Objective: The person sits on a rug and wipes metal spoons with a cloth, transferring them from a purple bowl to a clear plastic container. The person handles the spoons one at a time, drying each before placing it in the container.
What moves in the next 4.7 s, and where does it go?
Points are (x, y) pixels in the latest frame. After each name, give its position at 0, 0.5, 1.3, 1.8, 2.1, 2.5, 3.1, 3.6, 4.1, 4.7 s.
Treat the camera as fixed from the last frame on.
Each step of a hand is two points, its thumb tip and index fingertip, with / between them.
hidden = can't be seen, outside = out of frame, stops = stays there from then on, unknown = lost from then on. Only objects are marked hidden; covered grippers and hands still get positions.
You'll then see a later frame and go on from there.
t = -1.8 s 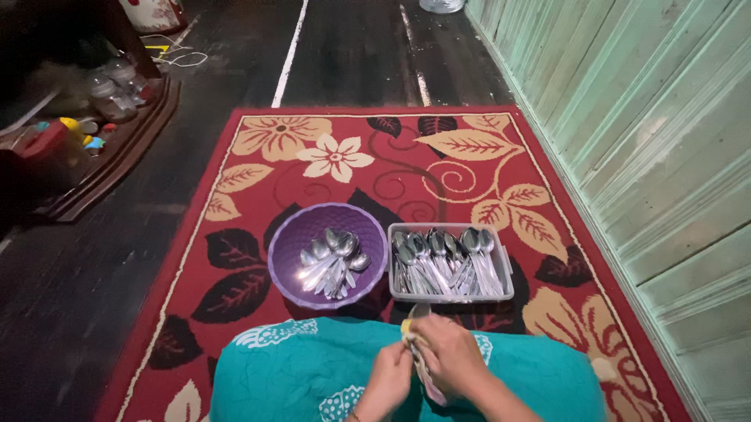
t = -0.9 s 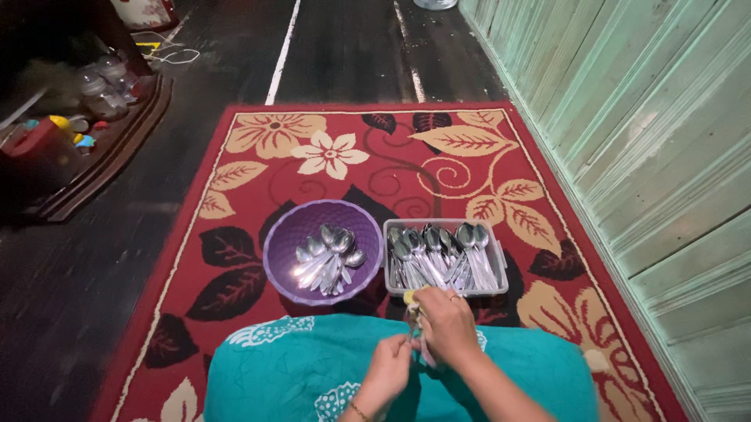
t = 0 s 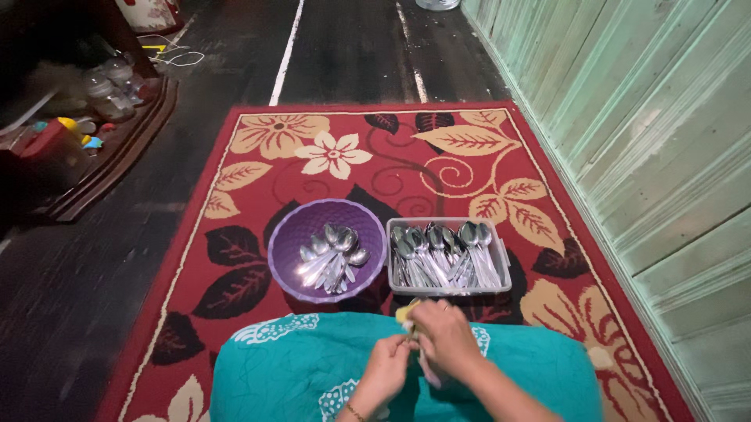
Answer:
yellow and pink cloth: (417, 340) (407, 318) (436, 334) (407, 316) (444, 319) (416, 312) (440, 330) (440, 362) (426, 377) (430, 366)
metal spoon: (412, 332) (408, 332) (419, 327) (421, 323) (422, 320) (411, 327) (410, 308) (430, 302) (402, 305) (403, 288)
left hand: (407, 345)/(417, 349) (402, 328)/(411, 327) (411, 344)/(418, 341) (405, 332)/(414, 333) (405, 334)/(408, 335) (407, 335)/(411, 332) (400, 331)/(398, 322) (407, 311)/(399, 297) (396, 275)/(396, 278) (406, 292)/(407, 297)
right hand: (420, 335)/(415, 319) (419, 322)/(405, 305) (439, 293)/(427, 285) (416, 332)/(402, 314) (447, 282)/(435, 270) (425, 322)/(417, 302) (445, 288)/(441, 281) (425, 326)/(415, 323) (409, 348)/(399, 350) (412, 327)/(403, 331)

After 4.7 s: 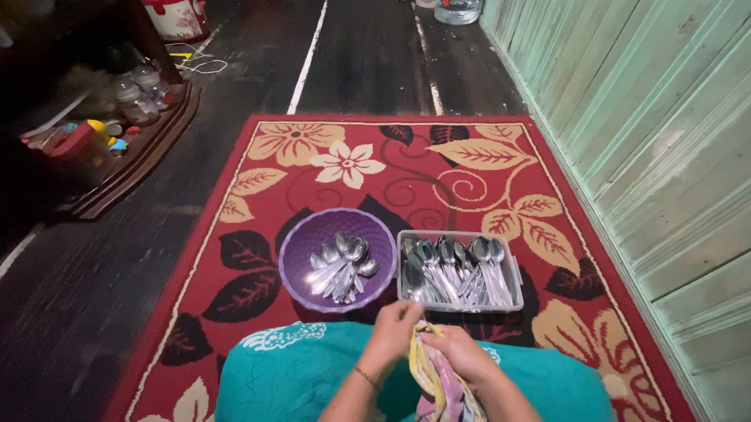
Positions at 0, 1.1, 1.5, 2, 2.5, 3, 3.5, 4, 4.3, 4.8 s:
yellow and pink cloth: (439, 380) (433, 351) (435, 348) (444, 340) (453, 337) (457, 326) (460, 329) (472, 293) (445, 308) (430, 319)
metal spoon: hidden hidden hidden hidden hidden hidden (447, 228) (446, 293) (436, 313) (421, 315)
left hand: (417, 302)/(418, 308) (351, 268)/(336, 266) (356, 273)/(335, 267) (435, 255)/(428, 251) (455, 265)/(452, 269) (464, 271)/(458, 274) (450, 240)/(451, 240) (437, 303)/(442, 291) (429, 334)/(432, 320) (416, 331)/(422, 322)
right hand: (422, 338)/(412, 342) (436, 339)/(425, 342) (438, 335)/(428, 338) (450, 325)/(437, 325) (469, 324)/(455, 314) (451, 324)/(463, 309) (464, 324)/(467, 310) (489, 288)/(486, 261) (444, 288)/(438, 272) (433, 289)/(427, 276)

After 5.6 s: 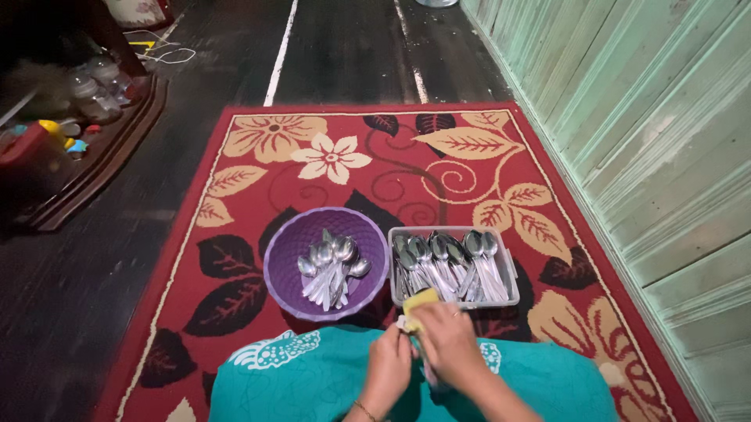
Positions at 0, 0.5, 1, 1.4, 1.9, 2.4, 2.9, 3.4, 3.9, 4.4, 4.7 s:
yellow and pink cloth: (418, 312) (424, 303) (440, 312) (423, 301) (435, 349) (421, 389) (420, 385) (421, 390) (420, 386) (421, 386) (423, 374)
metal spoon: (413, 329) (412, 334) (418, 320) (415, 326) (403, 322) (390, 317) (391, 314) (391, 315) (389, 313) (391, 313) (405, 308)
left hand: (406, 333)/(410, 334) (409, 343)/(414, 336) (408, 341)/(416, 336) (410, 338)/(415, 336) (417, 343)/(414, 342) (380, 284)/(382, 282) (380, 279)/(381, 278) (378, 280)/(379, 279) (377, 279)/(378, 279) (381, 278)/(381, 278) (398, 293)/(396, 294)
right hand: (428, 329)/(421, 308) (429, 318)/(422, 302) (444, 288)/(444, 275) (432, 306)/(429, 290) (424, 322)/(416, 315) (408, 364)/(399, 365) (402, 353)/(392, 353) (401, 358)/(392, 361) (399, 357)/(389, 360) (402, 356)/(393, 358) (401, 335)/(392, 341)

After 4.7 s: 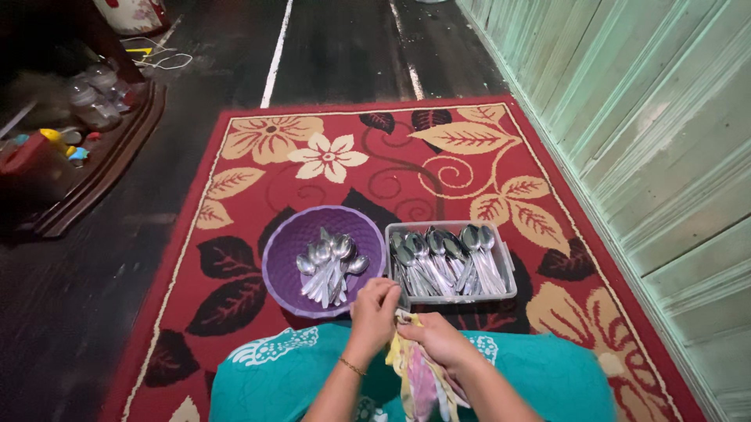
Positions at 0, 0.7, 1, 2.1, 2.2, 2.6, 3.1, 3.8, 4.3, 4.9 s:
yellow and pink cloth: (421, 368) (422, 380) (433, 307) (450, 301) (442, 297) (415, 319) (425, 327) (420, 312) (425, 288) (438, 360)
metal spoon: (402, 304) (378, 290) (404, 301) (414, 316) (413, 318) hidden hidden hidden (413, 318) (429, 297)
left hand: (395, 289)/(394, 289) (381, 294)/(395, 302) (399, 320)/(410, 324) (407, 332)/(413, 338) (408, 334)/(412, 334) (410, 329)/(411, 325) (412, 334)/(414, 331) (414, 338)/(414, 328) (407, 334)/(412, 330) (402, 320)/(397, 319)
right hand: (399, 330)/(390, 336) (407, 352)/(400, 353) (441, 306)/(442, 278) (460, 279)/(454, 263) (458, 283)/(448, 263) (423, 302)/(413, 290) (428, 307)/(421, 291) (429, 324)/(418, 306) (438, 295)/(430, 280) (424, 323)/(415, 324)

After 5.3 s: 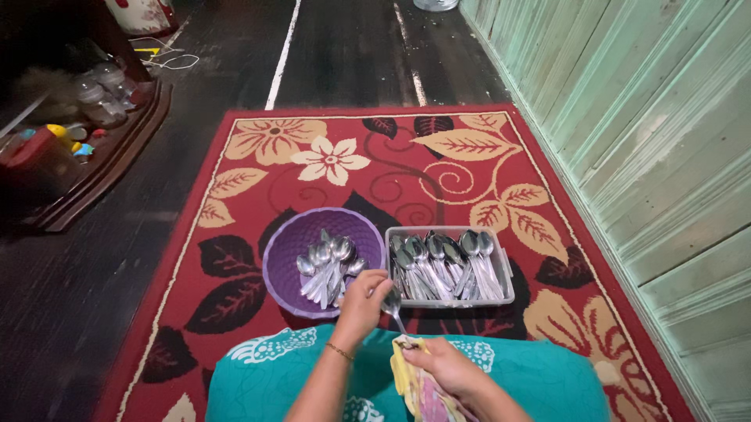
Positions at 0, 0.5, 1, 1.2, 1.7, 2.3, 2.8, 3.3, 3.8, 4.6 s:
yellow and pink cloth: (422, 382) (419, 384) (415, 383) (419, 376) (423, 375) (424, 373) (423, 376) (429, 328) (422, 315) (438, 332)
metal spoon: (395, 312) (390, 313) (386, 310) (407, 310) (412, 310) (407, 306) (398, 295) (405, 299) (412, 326) (328, 266)
left hand: (388, 283)/(388, 283) (382, 279)/(382, 276) (378, 277)/(378, 278) (403, 298)/(402, 301) (406, 293)/(405, 296) (404, 287)/(403, 289) (408, 305)/(416, 314) (399, 319)/(410, 320) (408, 336)/(414, 341) (333, 280)/(328, 281)
right hand: (405, 353)/(397, 359) (400, 351)/(390, 357) (398, 351)/(388, 358) (400, 333)/(391, 340) (405, 333)/(397, 342) (405, 329)/(396, 339) (410, 339)/(401, 346) (436, 316)/(433, 294) (434, 313)/(425, 296) (441, 309)/(441, 297)

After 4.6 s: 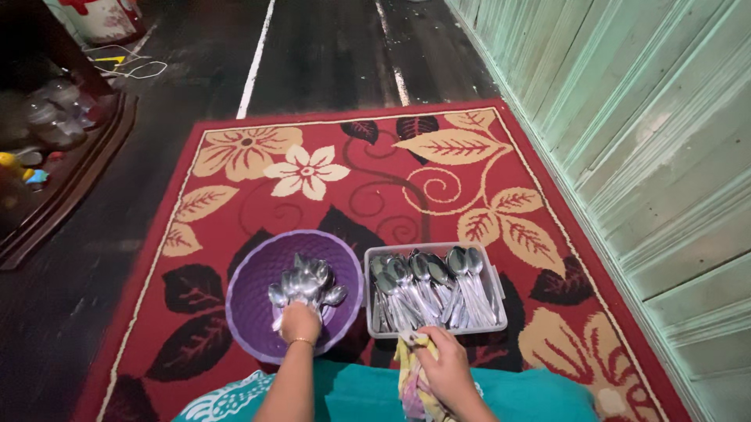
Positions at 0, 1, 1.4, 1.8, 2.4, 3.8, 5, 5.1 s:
yellow and pink cloth: (418, 375) (472, 351) (473, 352) (472, 353) (420, 339) (397, 351) (376, 353) (375, 356)
metal spoon: hidden hidden (433, 275) (422, 273) (413, 348) (384, 363) hidden hidden
left hand: (308, 309)/(303, 309) (449, 289)/(445, 293) (457, 289)/(449, 290) (432, 282)/(430, 285) (407, 361)/(415, 353) (382, 372)/(389, 369) (382, 378)/(387, 371) (383, 379)/(387, 377)
right hand: (420, 348)/(420, 333) (483, 325)/(484, 316) (484, 325)/(488, 317) (485, 325)/(487, 317) (428, 337)/(418, 317) (413, 324)/(405, 307) (390, 374)/(375, 357) (389, 369)/(376, 354)

